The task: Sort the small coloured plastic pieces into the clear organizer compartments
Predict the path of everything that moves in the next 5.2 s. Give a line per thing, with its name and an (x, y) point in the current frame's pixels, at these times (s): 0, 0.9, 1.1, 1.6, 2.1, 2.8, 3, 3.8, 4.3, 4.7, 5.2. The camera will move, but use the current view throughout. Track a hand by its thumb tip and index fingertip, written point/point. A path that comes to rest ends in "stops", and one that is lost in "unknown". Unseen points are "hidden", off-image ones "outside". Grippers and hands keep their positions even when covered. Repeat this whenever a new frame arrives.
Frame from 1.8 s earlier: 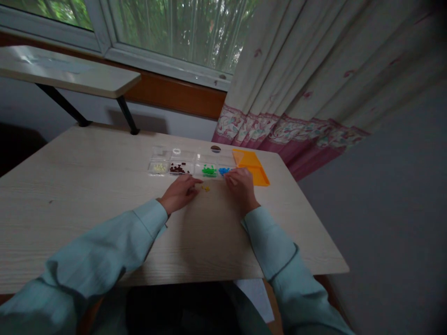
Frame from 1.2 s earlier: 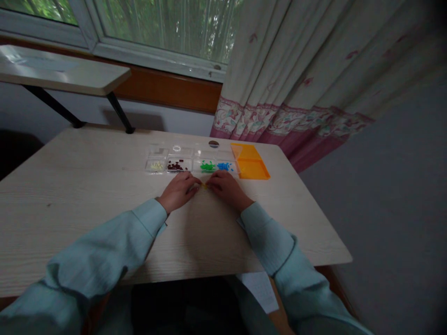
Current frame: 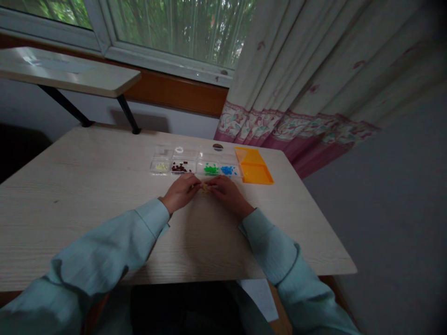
left hand: (201, 185)/(201, 187) (200, 186)/(202, 188) (201, 186)/(202, 187) (201, 192)/(204, 186) (202, 192)/(204, 186) (188, 177)/(191, 165) (188, 179)/(194, 165) (189, 179)/(198, 169) (189, 180)/(198, 169) (188, 179)/(195, 168) (191, 180)/(198, 169)
right hand: (209, 188)/(204, 185) (248, 171)/(253, 164) (250, 170)/(252, 169) (230, 175)/(228, 176) (219, 185)/(219, 178) (225, 180)/(219, 174) (222, 180)/(217, 177) (230, 179)/(221, 173) (219, 182)/(215, 182) (211, 192)/(208, 191) (215, 186)/(213, 186)

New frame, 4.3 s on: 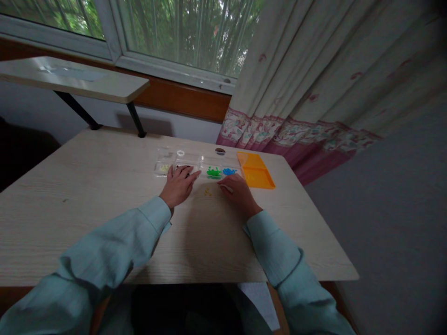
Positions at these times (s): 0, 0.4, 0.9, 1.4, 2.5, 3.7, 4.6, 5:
left hand: (192, 183)/(201, 172) (191, 182)/(198, 171) (194, 183)/(201, 172) (206, 195)/(206, 194) (204, 185)/(202, 186) (204, 180)/(199, 189) (204, 184)/(206, 188) (203, 185)/(205, 188)
right hand: (220, 186)/(217, 185) (212, 195)/(210, 194) (217, 189)/(215, 189) (224, 177)/(225, 180) (257, 172)/(255, 176) (205, 191)/(199, 189) (256, 172)/(256, 181) (262, 168)/(256, 178)

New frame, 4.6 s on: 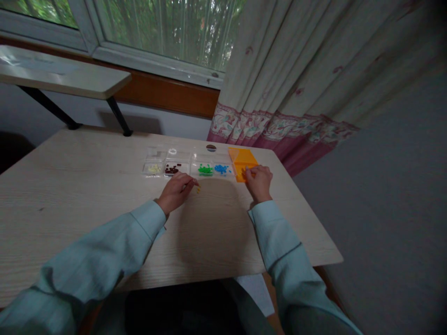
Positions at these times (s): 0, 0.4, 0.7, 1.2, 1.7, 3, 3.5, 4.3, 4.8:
left hand: (195, 182)/(198, 186) (195, 183)/(197, 186) (199, 193)/(198, 188) (199, 194)/(197, 192) (197, 186)/(196, 187) (195, 181)/(198, 187) (194, 180)/(198, 185) (198, 192)/(199, 187) (198, 192)/(196, 191)
right hand: (248, 167)/(248, 176) (253, 163)/(248, 173) (224, 171)/(228, 181) (210, 181)/(217, 189) (207, 187)/(208, 189) (207, 180)/(204, 180) (249, 169)/(248, 171) (210, 179)/(210, 181) (211, 179)/(210, 181)

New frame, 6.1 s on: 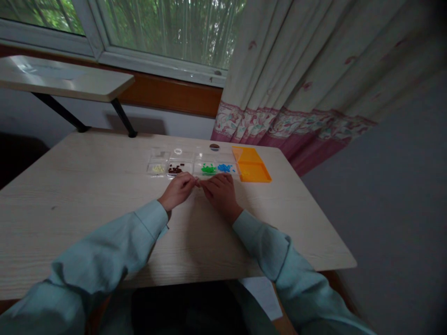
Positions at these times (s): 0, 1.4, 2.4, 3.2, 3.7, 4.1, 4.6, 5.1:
left hand: (198, 178)/(197, 187) (201, 191)/(200, 186) (197, 178)/(194, 188) (201, 180)/(197, 192) (197, 178)/(194, 190) (197, 177)/(193, 189) (198, 178)/(194, 190) (198, 183)/(200, 185)
right hand: (203, 185)/(200, 184) (246, 168)/(244, 168) (199, 189)/(196, 183) (198, 189)/(198, 189) (214, 180)/(213, 181) (219, 177)/(218, 176) (213, 179)/(214, 180) (234, 168)/(234, 168)

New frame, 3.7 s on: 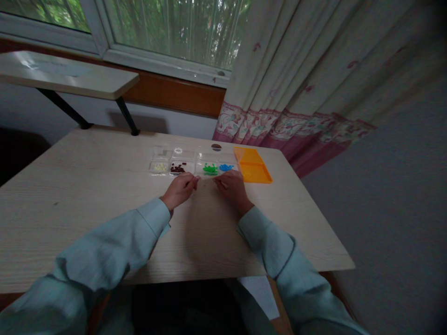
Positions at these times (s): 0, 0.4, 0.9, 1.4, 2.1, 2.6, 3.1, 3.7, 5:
left hand: (199, 177)/(195, 190) (198, 177)/(195, 188) (199, 178)/(195, 189) (200, 183)/(202, 184) (199, 188)/(203, 183) (203, 188)/(205, 186) (202, 185)/(201, 187) (199, 176)/(196, 188) (197, 175)/(200, 185)
right hand: (215, 180)/(214, 181) (220, 177)/(219, 176) (215, 179)/(215, 179) (235, 168)/(235, 168) (253, 165)/(253, 168) (213, 177)/(215, 179) (211, 184)/(210, 184) (200, 187)/(197, 183) (256, 166)/(253, 172)

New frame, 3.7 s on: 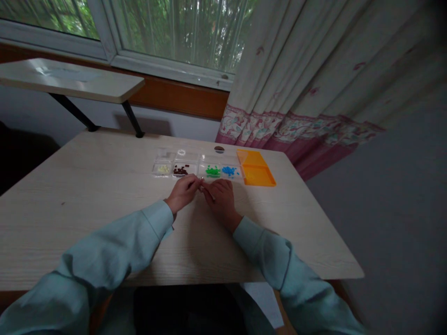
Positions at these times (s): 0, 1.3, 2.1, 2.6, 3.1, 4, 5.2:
left hand: (202, 179)/(199, 190) (200, 177)/(202, 187) (173, 164)/(162, 140) (173, 167)/(168, 159) (171, 169)/(169, 156) (194, 164)/(190, 145) (195, 185)/(191, 168)
right hand: (203, 190)/(200, 185) (259, 169)/(257, 175) (241, 174)/(238, 169) (241, 174)/(238, 170) (239, 173)/(235, 170) (226, 176)/(222, 173) (223, 171)/(221, 163)

